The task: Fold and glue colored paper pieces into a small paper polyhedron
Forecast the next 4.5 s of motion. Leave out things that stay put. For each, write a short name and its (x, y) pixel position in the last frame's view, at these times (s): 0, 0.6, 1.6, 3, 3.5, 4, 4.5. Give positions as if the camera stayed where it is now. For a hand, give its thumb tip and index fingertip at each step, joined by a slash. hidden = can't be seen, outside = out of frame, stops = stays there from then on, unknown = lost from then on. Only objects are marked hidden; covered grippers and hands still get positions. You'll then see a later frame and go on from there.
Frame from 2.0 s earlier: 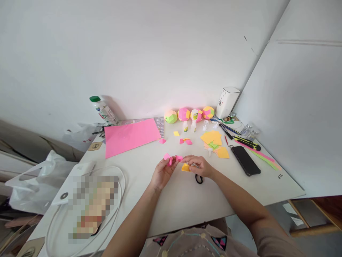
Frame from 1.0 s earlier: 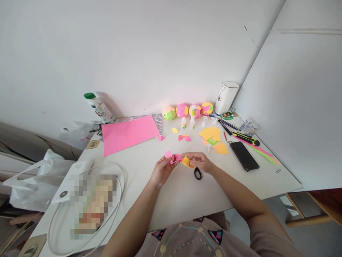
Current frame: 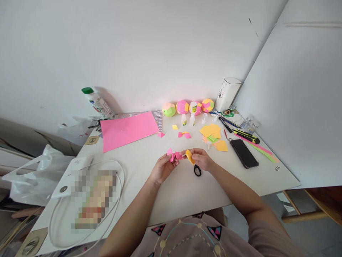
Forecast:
left hand: (172, 154)/(174, 157) (172, 154)/(174, 158) (172, 154)/(174, 158) (173, 154)/(174, 156) (173, 154)/(174, 155) (174, 157)/(175, 158) (180, 161)/(180, 161)

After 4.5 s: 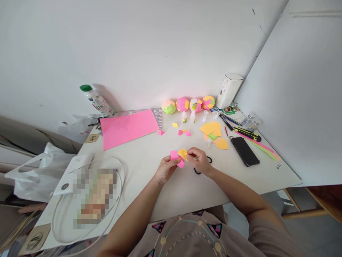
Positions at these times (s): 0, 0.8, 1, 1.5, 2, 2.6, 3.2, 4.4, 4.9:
pink folded paper assembly: (176, 158) (176, 158) (176, 157) (175, 157) (176, 157) (172, 154) (165, 155) (164, 152) (163, 151)
small pink paper piece: (188, 133) (188, 133) (188, 133) (188, 133) (188, 133) (188, 133) (188, 133) (175, 146) (172, 146)
left hand: (180, 159)/(180, 159) (181, 159)/(180, 159) (181, 158)/(180, 159) (180, 159)/(179, 158) (180, 159)/(181, 158) (176, 156)/(177, 156) (165, 154)/(167, 155) (164, 150)/(168, 147) (165, 150)/(167, 149)
right hand: (187, 156)/(189, 159) (186, 158)/(187, 163) (186, 159)/(187, 163) (188, 156)/(190, 160) (188, 155)/(190, 158) (186, 156)/(188, 159) (190, 151)/(191, 153) (186, 151)/(185, 152) (186, 156)/(187, 158)

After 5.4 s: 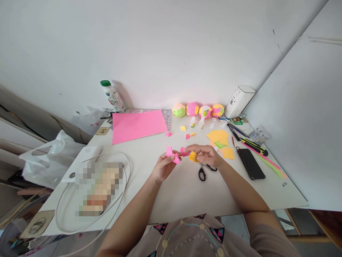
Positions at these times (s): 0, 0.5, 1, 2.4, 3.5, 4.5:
folded yellow paper strip: (193, 156) (196, 154) (195, 155) (193, 156) (191, 156) (187, 150)
small pink paper piece: (184, 151) (185, 156) (184, 157) (183, 159) (182, 155) (181, 150)
right hand: (196, 157)/(195, 159) (197, 153)/(198, 156) (197, 154)/(197, 157) (195, 156)/(195, 159) (194, 156)/(193, 159) (191, 151)/(192, 155)

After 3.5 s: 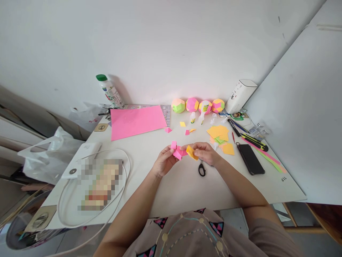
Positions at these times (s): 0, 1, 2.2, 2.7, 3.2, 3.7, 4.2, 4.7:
folded yellow paper strip: (191, 152) (187, 146) (181, 152) (192, 147) (183, 154) (190, 149) (202, 128) (185, 129)
small pink paper piece: (182, 151) (180, 146) (180, 145) (181, 146) (182, 146) (180, 146) (179, 144) (176, 143)
small pink paper piece: (187, 132) (187, 132) (187, 132) (187, 132) (187, 132) (187, 132) (187, 132) (186, 140)
left hand: (174, 149)/(177, 148) (181, 152)/(181, 153) (181, 151)/(181, 152) (181, 153)/(182, 154) (181, 155)/(182, 154) (181, 154)/(181, 154) (178, 151)/(179, 154) (175, 149)/(175, 151)
right hand: (193, 152)/(192, 155) (191, 147)/(192, 151) (188, 154)/(186, 158) (194, 147)/(195, 151) (189, 153)/(187, 158) (195, 150)/(196, 154) (202, 128)/(201, 130) (187, 133)/(190, 135)

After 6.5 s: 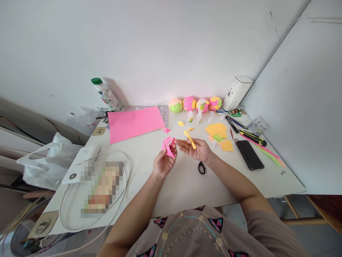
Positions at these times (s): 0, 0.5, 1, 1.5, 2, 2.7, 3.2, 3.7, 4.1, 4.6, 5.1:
pink folded paper assembly: (167, 146) (170, 147) (169, 146) (171, 149) stops
folded yellow paper strip: (190, 139) (194, 140) (194, 140) (195, 142) (194, 144) (196, 143) (195, 145) (193, 143) (192, 147) (194, 145) (192, 144)
small pink paper piece: (173, 142) (179, 148) (177, 145) (181, 150) (182, 154) (181, 150) (182, 149) (182, 147) (182, 147) (185, 150) (183, 150)
left hand: (167, 147)/(169, 144) (171, 150)/(175, 145) (169, 149)/(173, 145) (173, 152)/(175, 152) (175, 153)/(176, 155) (175, 153)/(177, 150) (178, 153)/(179, 151) (175, 150)/(177, 147) (175, 150)/(176, 146) (176, 151)/(178, 152) (177, 151)/(177, 152)
right hand: (189, 138)/(191, 143) (193, 139)/(194, 142) (192, 138)/(193, 143) (194, 141)/(194, 143) (194, 143)/(198, 145) (196, 143)/(198, 144) (193, 144)/(201, 146) (193, 143)/(196, 145) (192, 145)/(196, 151) (194, 144)/(189, 147) (192, 143)/(188, 146)

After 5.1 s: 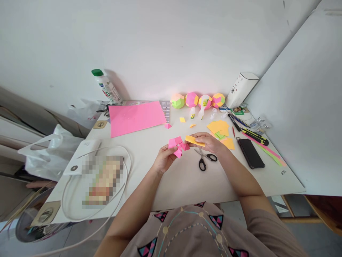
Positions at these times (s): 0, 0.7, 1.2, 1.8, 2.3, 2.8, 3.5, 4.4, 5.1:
right hand: (194, 140)/(190, 143) (198, 141)/(202, 145) (194, 140)/(196, 145) (194, 139)/(189, 142) (194, 140)/(190, 143) (194, 140)/(192, 144) (193, 141)/(197, 145) stops

